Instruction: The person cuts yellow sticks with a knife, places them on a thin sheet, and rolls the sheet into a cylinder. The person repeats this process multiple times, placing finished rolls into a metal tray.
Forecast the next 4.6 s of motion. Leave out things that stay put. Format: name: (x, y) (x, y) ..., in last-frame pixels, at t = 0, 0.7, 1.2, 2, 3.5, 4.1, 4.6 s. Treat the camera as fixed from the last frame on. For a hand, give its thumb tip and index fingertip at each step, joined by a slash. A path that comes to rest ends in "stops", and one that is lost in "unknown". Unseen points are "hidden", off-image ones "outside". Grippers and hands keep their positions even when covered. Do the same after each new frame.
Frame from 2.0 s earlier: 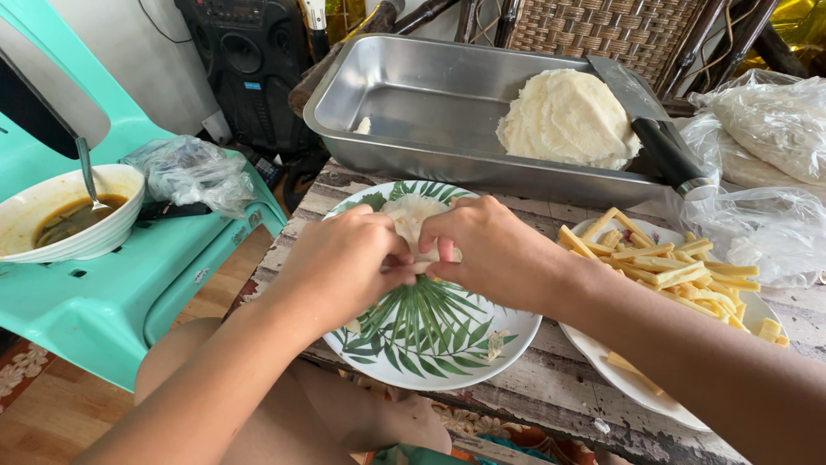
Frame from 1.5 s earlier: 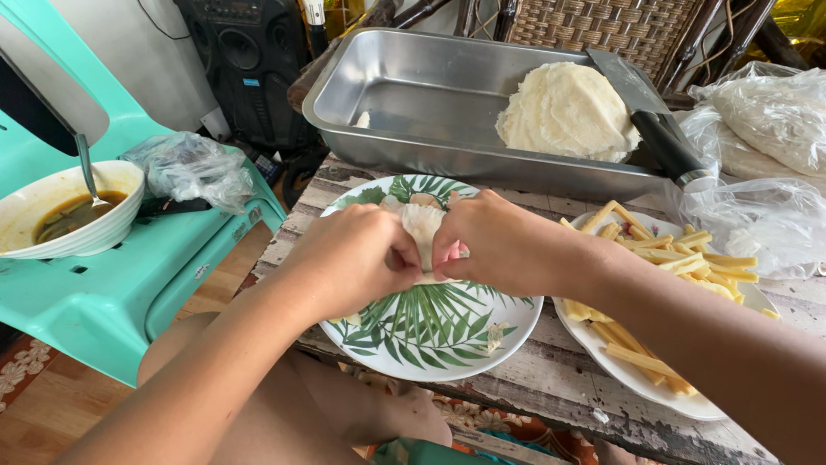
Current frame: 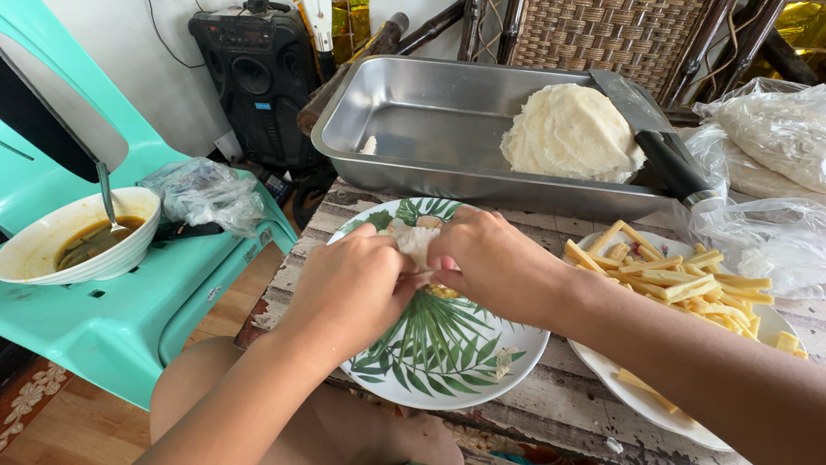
thin pale spring roll wrapper: (416, 249) (421, 250) (425, 256) (426, 259) (419, 228) (405, 128) (391, 133)
left hand: (411, 283)/(405, 280) (415, 274)/(403, 272) (413, 272)/(412, 264) (408, 266)/(409, 255) (405, 222)/(393, 218) (364, 148)/(339, 119) (355, 142)/(337, 118)
right hand: (437, 277)/(440, 272) (435, 268)/(437, 259) (433, 266)/(438, 256) (427, 272)/(430, 259) (426, 239)/(421, 227) (402, 122)/(405, 125) (373, 162)/(377, 161)

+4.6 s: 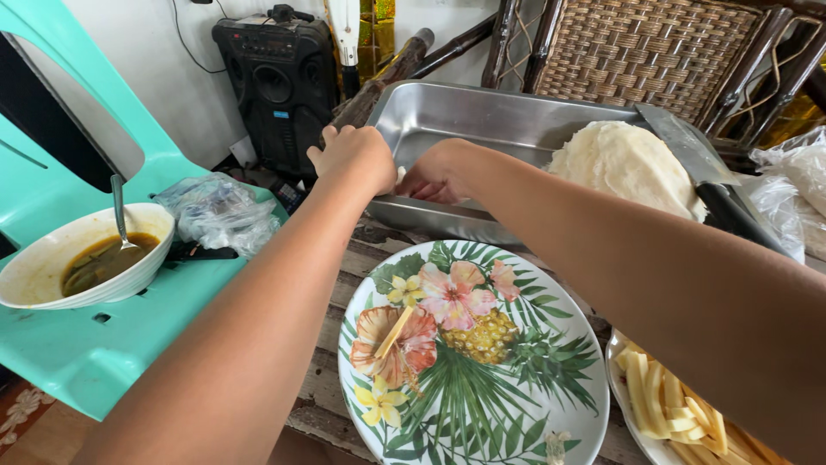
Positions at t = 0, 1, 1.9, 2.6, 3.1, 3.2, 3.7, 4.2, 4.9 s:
thin pale spring roll wrapper: (427, 170) (398, 173) (407, 186) stops
thin pale spring roll wrapper: (626, 168) (626, 168) (626, 168) (600, 175) (623, 176) (642, 162) (711, 73) (588, 111) (521, 337)
yellow cheese stick: (394, 332) (394, 332) (409, 314) (405, 335) stops
left hand: (387, 178)/(370, 150) (369, 160)/(385, 160) (398, 330)/(389, 322) (580, 208)/(583, 206) (604, 182)/(607, 179) (616, 172)/(617, 171) (809, 129)/(706, 68) (644, 194)/(611, 9) (507, 278)/(519, 276)
right hand: (400, 194)/(404, 192) (399, 186)/(402, 186) (433, 328)/(413, 310) (607, 215)/(640, 203) (661, 139)/(657, 148) (678, 125)/(662, 132) (773, 1)/outside (700, 33)/(657, 33) (603, 299)/(588, 267)

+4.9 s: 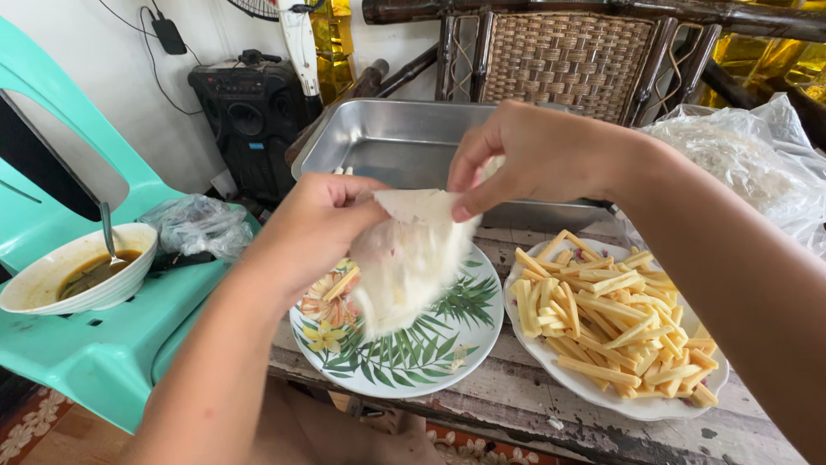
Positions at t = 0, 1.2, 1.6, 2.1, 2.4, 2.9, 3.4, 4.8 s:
thin pale spring roll wrapper: (410, 256) (414, 313) (404, 298) (404, 298) (404, 298) (404, 298) (405, 293) (408, 282)
yellow cheese stick: (341, 283) hidden (398, 233) (410, 340) (404, 349) (406, 351) (405, 352) hidden
left hand: (392, 213)/(407, 214) (336, 274)/(337, 274) (390, 240)/(399, 247) (390, 374)/(389, 359) (386, 378)/(383, 369) (386, 380)/(381, 374) (377, 381)/(371, 367) (403, 330)/(398, 321)
right hand: (454, 216)/(452, 201) (420, 263)/(419, 263) (402, 255)/(395, 242) (421, 344)/(419, 326) (423, 352)/(419, 340) (426, 376)/(423, 354) (419, 390)/(419, 367) (418, 329)/(415, 314)

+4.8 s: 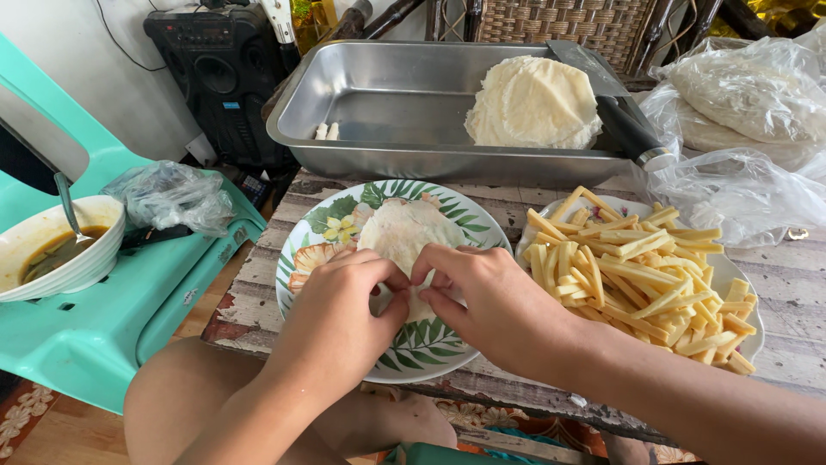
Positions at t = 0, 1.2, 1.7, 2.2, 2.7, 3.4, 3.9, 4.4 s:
left hand: (406, 299)/(400, 289) (403, 305)/(394, 294) (406, 322)/(394, 320) (401, 313)/(393, 315) (408, 315)/(392, 322) (348, 299)/(357, 288) (382, 279)/(386, 270) (347, 284)/(377, 265)
right hand: (424, 297)/(419, 281) (441, 315)/(419, 309) (427, 319)/(436, 311) (429, 319)/(425, 302) (430, 321)/(436, 314) (421, 316)/(427, 312) (424, 314)/(427, 307) (424, 313)/(422, 306)

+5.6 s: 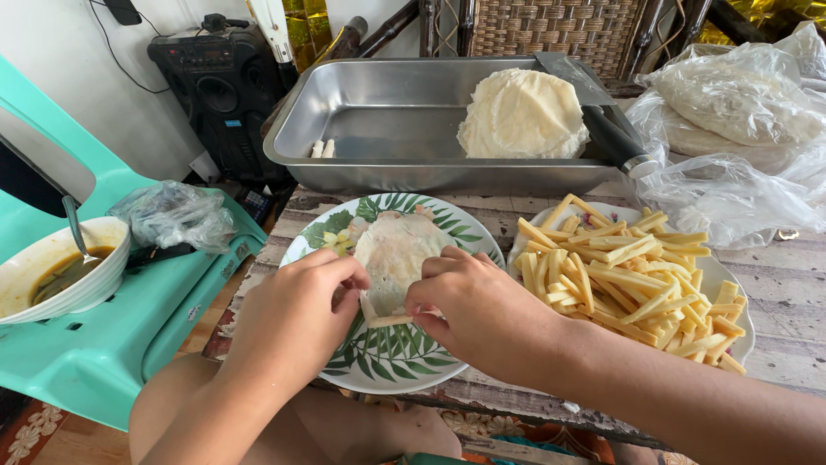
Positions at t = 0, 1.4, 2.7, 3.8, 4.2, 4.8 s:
thin pale spring roll wrapper: (398, 265) (396, 265) (393, 260) (397, 253) (396, 248) (396, 246)
left hand: (352, 295)/(359, 285) (340, 287)/(348, 275) (391, 334)/(385, 318) (400, 321)/(386, 307) (395, 296)/(391, 293) (389, 295)/(383, 290)
right hand: (417, 323)/(417, 319) (416, 321)/(416, 317) (412, 319)/(412, 306) (420, 307)/(423, 304) (418, 299)/(418, 292) (419, 290)/(422, 290)

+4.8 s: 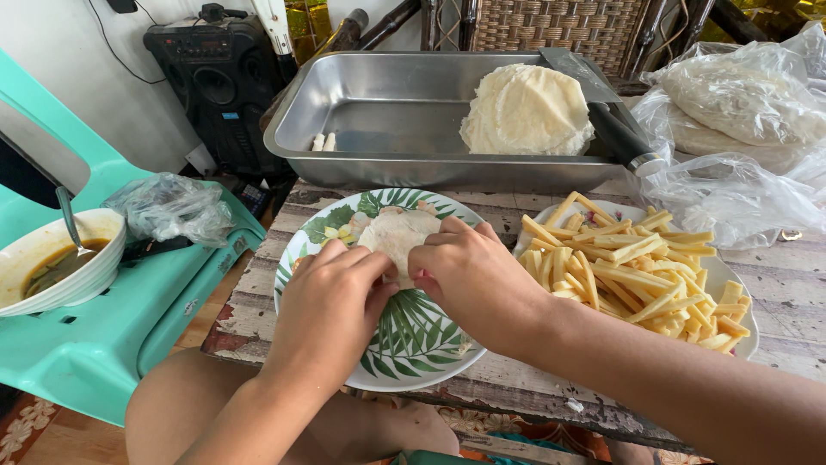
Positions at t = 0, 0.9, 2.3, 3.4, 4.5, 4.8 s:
thin pale spring roll wrapper: (399, 242) (396, 239) (399, 233) (396, 233) (392, 213) (394, 219)
left hand: (392, 291)/(386, 285) (393, 277)/(385, 274) (384, 258)/(392, 241) (395, 250)/(394, 233) (382, 234)/(381, 230) (383, 241)/(385, 218)
right hand: (422, 287)/(425, 286) (419, 276)/(413, 271) (417, 260)/(409, 250) (422, 243)/(414, 234) (416, 225)/(415, 222) (416, 224)/(416, 225)

